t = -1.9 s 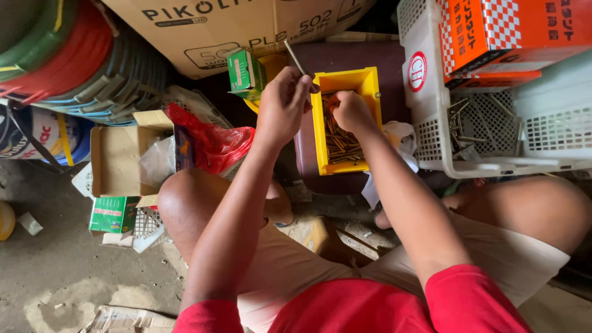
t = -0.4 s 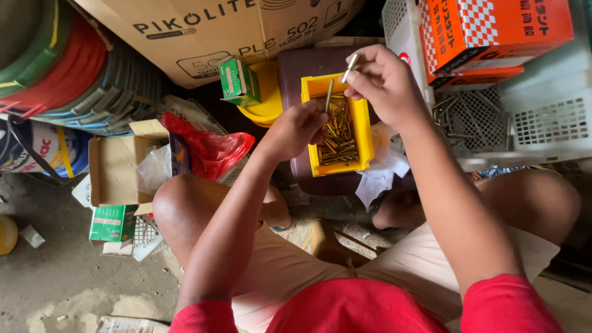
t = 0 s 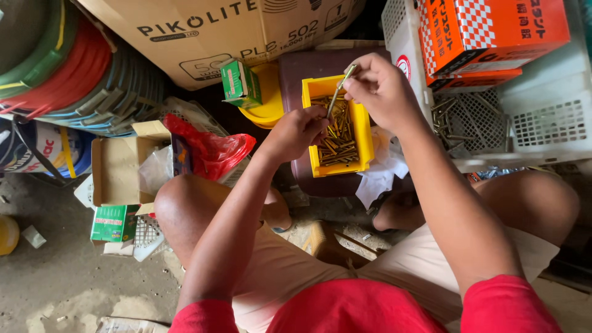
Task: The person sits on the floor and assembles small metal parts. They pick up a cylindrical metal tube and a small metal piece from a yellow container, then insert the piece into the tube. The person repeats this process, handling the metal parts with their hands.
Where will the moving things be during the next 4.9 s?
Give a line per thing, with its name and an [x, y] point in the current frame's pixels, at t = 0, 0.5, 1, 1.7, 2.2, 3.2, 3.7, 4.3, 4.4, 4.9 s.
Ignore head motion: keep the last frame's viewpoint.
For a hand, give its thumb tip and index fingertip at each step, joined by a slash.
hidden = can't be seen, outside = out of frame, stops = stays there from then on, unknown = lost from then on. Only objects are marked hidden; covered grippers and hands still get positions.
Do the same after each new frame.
long metal bolt: [332, 103] [332, 106] [335, 103] [329, 93] [311, 80] [324, 91] [313, 104] [320, 93] [321, 94] [329, 92]
short metal sleeve tube: [347, 77] [341, 88] [340, 91] hidden hidden hidden hidden hidden hidden hidden
short metal sleeve tube: hidden hidden hidden hidden hidden [343, 71] [325, 90] [332, 80] [332, 81] [359, 83]
left hand: [327, 122]/[327, 129] [325, 120]/[330, 114] [327, 126]/[334, 103] [324, 106]/[335, 102] [300, 91]/[312, 94] [313, 98]/[320, 107] [309, 101]/[320, 103] [314, 98]/[317, 107] [313, 100]/[318, 107] [322, 103]/[331, 109]
right hand: [347, 84]/[349, 77] [342, 95]/[342, 85] [348, 74]/[343, 78] [341, 76]/[332, 80] [333, 103]/[333, 104] [344, 71]/[350, 61] [321, 96]/[326, 85] [330, 78]/[329, 77] [328, 83]/[327, 75] [342, 79]/[339, 77]

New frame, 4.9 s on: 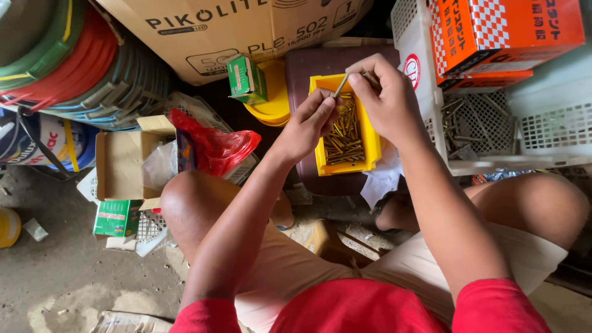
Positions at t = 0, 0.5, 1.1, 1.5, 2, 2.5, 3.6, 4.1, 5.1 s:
long metal bolt: [339, 89] [311, 83] [362, 90] [399, 96] [363, 99] [313, 87] [312, 83] [352, 111] [374, 125]
short metal sleeve tube: [371, 80] [375, 105] [378, 128] [434, 110] [398, 117] hidden [374, 129] [402, 111] [390, 119]
left hand: [331, 100]/[340, 106] [311, 86]/[320, 83] [320, 83]/[322, 80] [348, 151]/[350, 153] [360, 111]/[366, 107] [315, 87]/[326, 91] [317, 91]/[326, 96] [350, 124]/[356, 128] [364, 136]/[371, 136]
right hand: [353, 76]/[351, 73] [345, 100]/[349, 118] [366, 133]/[369, 134] [415, 115]/[416, 118] [379, 117]/[376, 117] [361, 126]/[362, 123] [356, 136]/[356, 130] [385, 121]/[381, 115] [379, 121]/[359, 114]

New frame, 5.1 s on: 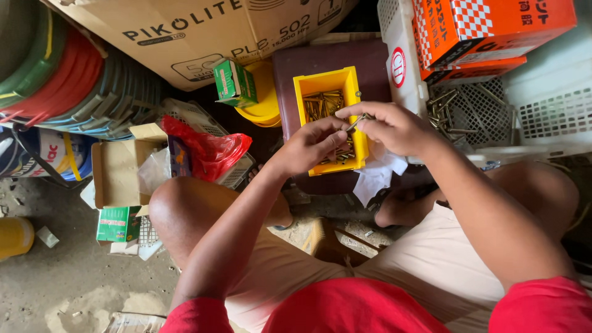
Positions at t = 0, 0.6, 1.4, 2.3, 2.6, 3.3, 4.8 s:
long metal bolt: [353, 124] [341, 113] [341, 126] [309, 93] [303, 90] [300, 93] [319, 107]
short metal sleeve tube: [368, 117] [360, 115] [350, 113] [312, 86] [306, 82] [303, 87] [324, 102]
left hand: [344, 135]/[353, 134] [332, 123]/[341, 127] [341, 126]/[348, 126] [308, 97]/[313, 99] [301, 94]/[306, 99] [295, 101]/[300, 103] [314, 109]/[319, 121]
right hand: [358, 119]/[338, 114] [369, 105]/[363, 92] [341, 119]/[338, 108] [329, 110]/[330, 109] [334, 106]/[333, 108] [358, 86]/[368, 76] [341, 89]/[336, 84]

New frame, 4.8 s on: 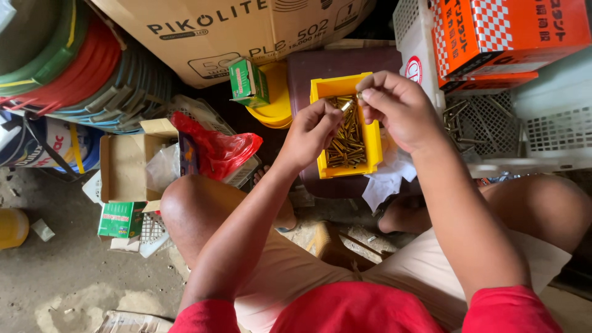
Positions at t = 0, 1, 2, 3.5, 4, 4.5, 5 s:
long metal bolt: [341, 110] [326, 102] [313, 93] [315, 92] [307, 89] [306, 91] [296, 88]
short metal sleeve tube: [347, 105] [329, 99] [317, 88] [318, 87] [310, 84] [310, 86] [300, 82]
small metal cone nut: [359, 96] [333, 96] [321, 83] [322, 82] [314, 79] [313, 80] [302, 76]
left hand: [336, 113]/[340, 124] [323, 104]/[323, 116] [310, 98]/[314, 105] [311, 97]/[317, 103] [304, 94]/[312, 97] [302, 93]/[309, 98] [292, 89]/[299, 98]
right hand: [365, 94]/[359, 89] [345, 85]/[338, 82] [342, 104]/[341, 101] [356, 93]/[354, 96] [347, 110]/[346, 117] [347, 104]/[349, 108] [344, 113]/[341, 119]

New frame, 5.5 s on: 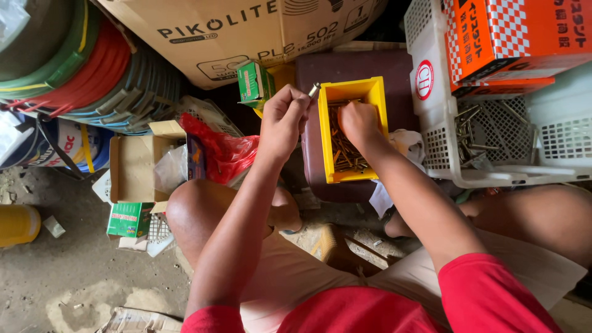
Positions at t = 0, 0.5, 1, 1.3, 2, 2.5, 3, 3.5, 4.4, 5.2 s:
long metal bolt: [310, 96] [331, 110] [360, 138] [363, 142] [367, 146] [363, 143] [365, 146] stops
short metal sleeve tube: [314, 91] [336, 105] [367, 137] [369, 141] [374, 145] [371, 142] [372, 145] [372, 148] stops
small metal cone nut: [317, 85] [341, 102] [376, 135] [379, 140] [379, 141] [379, 141] [380, 145] [380, 145] [380, 147] hidden
left hand: [305, 97]/[311, 104] [323, 113]/[331, 116] [356, 138]/[357, 146] [357, 142]/[356, 150] [362, 152]/[360, 153] [356, 146]/[356, 149] [359, 149]/[358, 151] stops
right hand: [355, 119]/[354, 128] [362, 116]/[356, 105] [386, 138]/[385, 132] [382, 142]/[379, 135] [382, 136]/[386, 150] [383, 147]/[382, 134] [383, 133]/[382, 143] [381, 140]/[383, 152] [378, 151]/[384, 142] [381, 149]/[382, 148]

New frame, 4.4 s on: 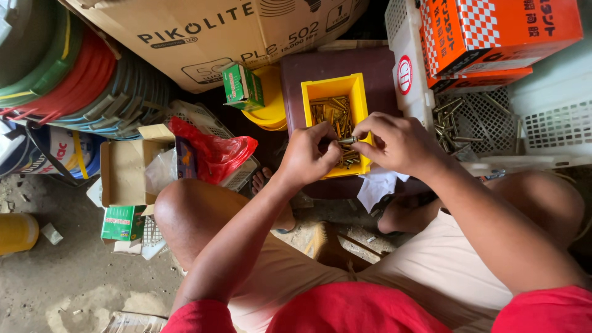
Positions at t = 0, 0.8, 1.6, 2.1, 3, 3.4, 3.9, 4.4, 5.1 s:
long metal bolt: [339, 142] [340, 144] [404, 105] hidden hidden hidden hidden hidden hidden
short metal sleeve tube: [347, 141] [347, 144] [419, 94] hidden hidden hidden hidden hidden hidden
left hand: [334, 144]/[338, 146] [334, 145]/[337, 147] [328, 134]/[332, 126] [298, 113]/[298, 118] [297, 106]/[289, 118] [297, 106]/[293, 112] [295, 96]/[288, 107] [294, 93]/[292, 105] [297, 93]/[293, 103]
right hand: [353, 144]/[358, 135] [355, 141]/[358, 141] [432, 92]/[426, 78] [466, 93]/[471, 81] [426, 105]/[424, 95] [409, 112]/[404, 104] [352, 119]/[348, 111] [342, 127]/[348, 135] [337, 130]/[339, 132]

